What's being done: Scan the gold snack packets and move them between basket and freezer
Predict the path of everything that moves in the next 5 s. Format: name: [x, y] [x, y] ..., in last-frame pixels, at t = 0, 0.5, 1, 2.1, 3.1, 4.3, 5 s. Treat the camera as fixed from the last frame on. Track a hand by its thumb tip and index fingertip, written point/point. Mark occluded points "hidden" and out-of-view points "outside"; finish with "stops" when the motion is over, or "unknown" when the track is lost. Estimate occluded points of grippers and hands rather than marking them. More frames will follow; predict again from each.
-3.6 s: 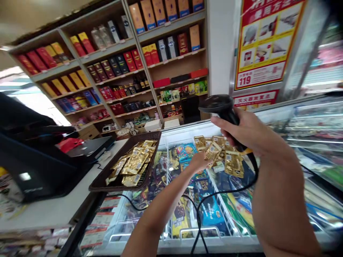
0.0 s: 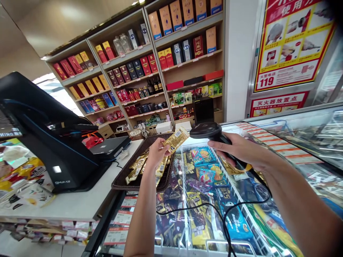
black handheld barcode scanner: [210, 133] [210, 134] [214, 132] [284, 101] [283, 103] [244, 120] [205, 139]
pile of gold snack packets: [236, 168] [236, 168] [236, 168] [244, 157] [202, 161] stops
gold snack packet: [176, 139] [175, 140] [156, 162] hidden hidden hidden hidden
gold snack packet: hidden hidden hidden hidden [247, 149] [240, 152] [175, 140]
left hand: [172, 145]/[167, 145] [168, 146]/[165, 146] [141, 150]/[138, 146] [255, 161]/[245, 150] [241, 153]/[238, 148] [234, 165]/[233, 157] [172, 138]/[172, 140]
right hand: [207, 145]/[220, 152] [208, 148]/[220, 154] [210, 145]/[221, 150] [271, 110]/[271, 119] [266, 112]/[278, 121] [233, 133]/[245, 136] [203, 154]/[212, 156]

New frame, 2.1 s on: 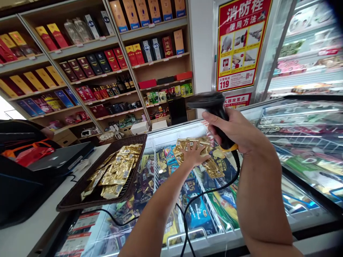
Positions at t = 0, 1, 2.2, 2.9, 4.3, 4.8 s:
black handheld barcode scanner: [212, 106] [212, 108] [185, 124] [153, 145] [165, 132] [165, 132]
pile of gold snack packets: [197, 155] [159, 165] stops
gold snack packet: hidden [207, 145] [198, 149] [135, 146] hidden hidden
gold snack packet: hidden [183, 179] [183, 179] [183, 179] [183, 174] [157, 154]
left hand: [211, 156]/[205, 146] [202, 150]/[200, 145] [193, 162]/[194, 155] [131, 144]/[133, 146] [192, 181]/[179, 173] [155, 163]/[155, 158]
right hand: [202, 114]/[208, 121] [201, 116]/[212, 123] [176, 137]/[189, 137] [149, 161]/[163, 161] [159, 151]/[170, 147] [159, 152]/[171, 150]

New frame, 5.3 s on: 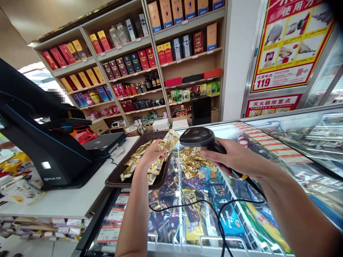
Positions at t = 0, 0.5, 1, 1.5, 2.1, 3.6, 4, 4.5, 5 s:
black handheld barcode scanner: [202, 139] [202, 138] [207, 133] [211, 129] [213, 129] [209, 123] [208, 124] [210, 125] [212, 123]
gold snack packet: [169, 143] [153, 150] hidden hidden hidden hidden hidden hidden hidden
gold snack packet: hidden hidden hidden [192, 154] [175, 139] [199, 159] [201, 164] [203, 166] [204, 166]
left hand: [168, 149]/[166, 143] [153, 153]/[151, 149] [177, 151]/[176, 151] [194, 162]/[190, 154] [173, 145]/[171, 145] [190, 143]/[188, 138] [194, 146]/[194, 144] [195, 148]/[196, 146] [196, 147]/[196, 145]
right hand: [200, 156]/[206, 156] [200, 156]/[208, 157] [204, 150]/[213, 151] [208, 147]/[215, 146] [208, 144]/[214, 148] [198, 140]/[204, 133] [197, 142]/[203, 135] [198, 143]/[204, 135] [200, 142]/[206, 134]

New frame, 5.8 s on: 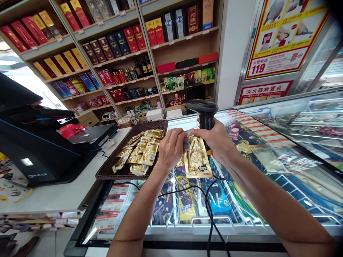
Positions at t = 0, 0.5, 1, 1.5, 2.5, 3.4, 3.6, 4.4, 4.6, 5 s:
black handheld barcode scanner: [204, 111] [205, 110] [194, 119] [199, 114] [202, 113] [199, 116] [196, 117] [193, 119] [199, 114] [199, 116]
gold snack packet: [197, 157] [197, 158] [190, 167] [191, 156] [191, 159] [190, 162] [189, 164] [183, 160] [184, 158] [156, 139]
left hand: [185, 137]/[188, 135] [182, 140]/[185, 143] [174, 154]/[178, 156] [155, 180]/[158, 181] [128, 183]/[125, 184] [125, 182]/[122, 182] [124, 180]/[122, 182] [137, 173]/[138, 171] [185, 161]/[184, 152] [159, 138]/[157, 136]
right hand: [190, 130]/[198, 125] [191, 131]/[198, 123] [184, 140]/[190, 131] [187, 136]/[194, 127] [188, 135]/[195, 126] [186, 138]/[192, 128] [184, 140]/[190, 129] [182, 140]/[187, 130] [184, 133]/[191, 125] [186, 135]/[192, 132]

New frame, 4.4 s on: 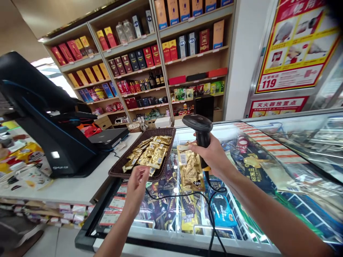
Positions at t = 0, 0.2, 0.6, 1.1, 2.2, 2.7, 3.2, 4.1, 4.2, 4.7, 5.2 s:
black handheld barcode scanner: [200, 127] [205, 123] [205, 125] [186, 143] [205, 130] [197, 135] [198, 133] [189, 137] [191, 136] [209, 123] [207, 125]
gold snack packet: [189, 163] [190, 161] [166, 143] [165, 142] hidden hidden hidden hidden hidden hidden hidden
gold snack packet: hidden hidden hidden hidden hidden hidden [186, 150] [164, 134] [161, 134] hidden hidden
left hand: [147, 171]/[148, 170] [191, 163]/[190, 156] [168, 142]/[166, 140] [166, 143]/[164, 143] [194, 157]/[191, 154] unknown
right hand: [189, 144]/[194, 137] [191, 139]/[198, 132] [193, 140]/[199, 138] [186, 160]/[185, 150] [201, 147]/[206, 139] [195, 151]/[200, 144] [195, 150]/[199, 142] [181, 149]/[190, 149] [183, 148]/[192, 148] [199, 136]/[208, 133] [198, 140]/[207, 136]

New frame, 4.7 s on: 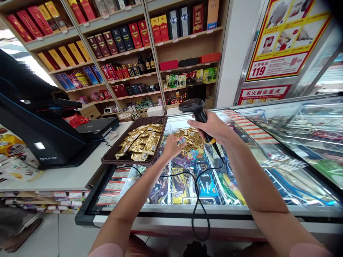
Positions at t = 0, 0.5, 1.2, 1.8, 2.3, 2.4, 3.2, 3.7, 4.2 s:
black handheld barcode scanner: [195, 109] [193, 111] [168, 134] [198, 108] [195, 109] [195, 108] [175, 126] [190, 114] [209, 102]
gold snack packet: hidden [175, 139] [146, 139] hidden hidden hidden hidden hidden hidden
gold snack packet: hidden hidden hidden hidden [177, 135] [176, 135] [149, 131] [137, 139] hidden
left hand: [186, 142]/[181, 141] [174, 146]/[172, 141] [149, 145]/[145, 141] [167, 135]/[165, 130] [177, 134]/[173, 132] [177, 135]/[173, 133] [150, 137]/[145, 132] [135, 136]/[127, 133] [197, 137]/[192, 140]
right hand: [186, 122]/[194, 119] [184, 126]/[193, 122] [166, 151]/[172, 145] [192, 123]/[198, 118] [193, 125]/[195, 117] [192, 125]/[194, 118] [172, 146]/[178, 139] [185, 131]/[189, 124] [203, 118]/[208, 114]

